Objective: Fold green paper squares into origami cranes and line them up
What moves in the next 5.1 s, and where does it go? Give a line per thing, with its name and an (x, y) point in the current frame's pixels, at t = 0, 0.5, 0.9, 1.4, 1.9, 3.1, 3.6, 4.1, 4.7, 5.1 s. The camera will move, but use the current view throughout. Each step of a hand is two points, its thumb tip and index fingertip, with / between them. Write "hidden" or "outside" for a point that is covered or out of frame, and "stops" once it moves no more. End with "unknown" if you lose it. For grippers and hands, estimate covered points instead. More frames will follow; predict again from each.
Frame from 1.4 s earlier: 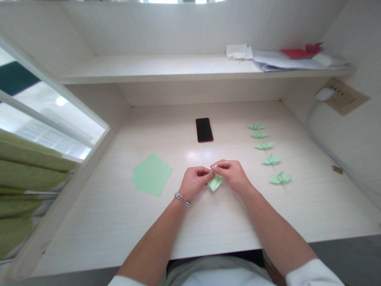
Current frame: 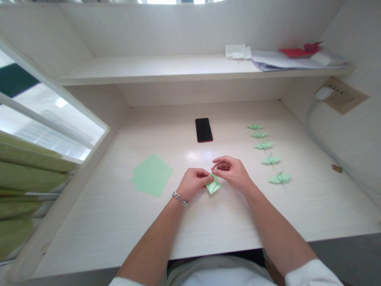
partly folded green origami paper: (213, 184) (214, 184) (214, 184) (215, 186) (214, 185) (211, 175) (210, 171) (211, 168) (212, 171) (214, 171)
left hand: (215, 179)/(214, 181) (216, 180)/(215, 182) (216, 180)/(214, 182) (217, 182)/(215, 185) (216, 180)/(215, 182) (209, 171)/(209, 168) (214, 173)/(209, 163) (217, 176)/(210, 167) (217, 178)/(212, 170) (213, 174)/(208, 165)
right hand: (214, 173)/(213, 163) (215, 170)/(215, 164) (217, 170)/(216, 160) (216, 169)/(216, 165) (214, 171)/(212, 166) (215, 171)/(213, 168) (213, 170)/(215, 166) (213, 167)/(216, 159) (213, 167)/(214, 160) (218, 164)/(218, 159)

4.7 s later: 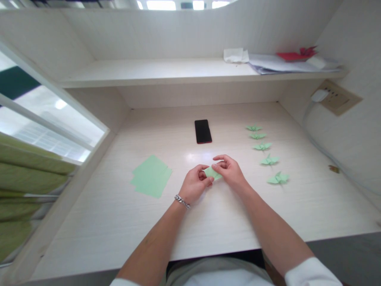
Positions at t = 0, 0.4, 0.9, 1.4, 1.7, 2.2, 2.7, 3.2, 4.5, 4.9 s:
left hand: (216, 179)/(212, 171) (212, 175)/(208, 166) (210, 172)/(206, 163) (211, 173)/(208, 164) (211, 173)/(208, 165) (209, 171)/(208, 167) (208, 170)/(208, 166) (211, 173)/(209, 166) (208, 172)/(207, 168) (207, 171)/(204, 161)

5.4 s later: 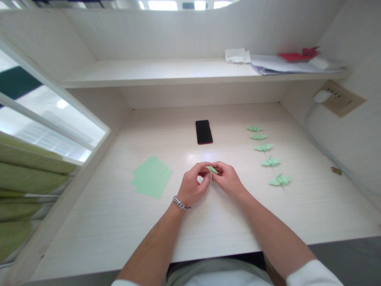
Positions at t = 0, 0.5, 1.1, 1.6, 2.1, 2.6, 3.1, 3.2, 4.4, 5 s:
partly folded green origami paper: (211, 171) (213, 169) (214, 171) (210, 169) (209, 170) (202, 170) (205, 170) stops
left hand: (210, 175)/(211, 165) (207, 170)/(207, 164) (208, 172)/(210, 168) (205, 168)/(206, 166) (207, 170)/(209, 162) (206, 165)/(207, 164) (209, 171)/(211, 166) (209, 171)/(211, 165) (215, 178)/(209, 163) (215, 179)/(209, 163)
right hand: (209, 173)/(208, 168) (212, 173)/(212, 159) (213, 171)/(210, 168) (209, 172)/(209, 169) (212, 171)/(210, 166) (209, 168)/(206, 168) (209, 171)/(206, 168) (209, 171)/(207, 168) (214, 170)/(212, 165) (213, 170)/(212, 165)

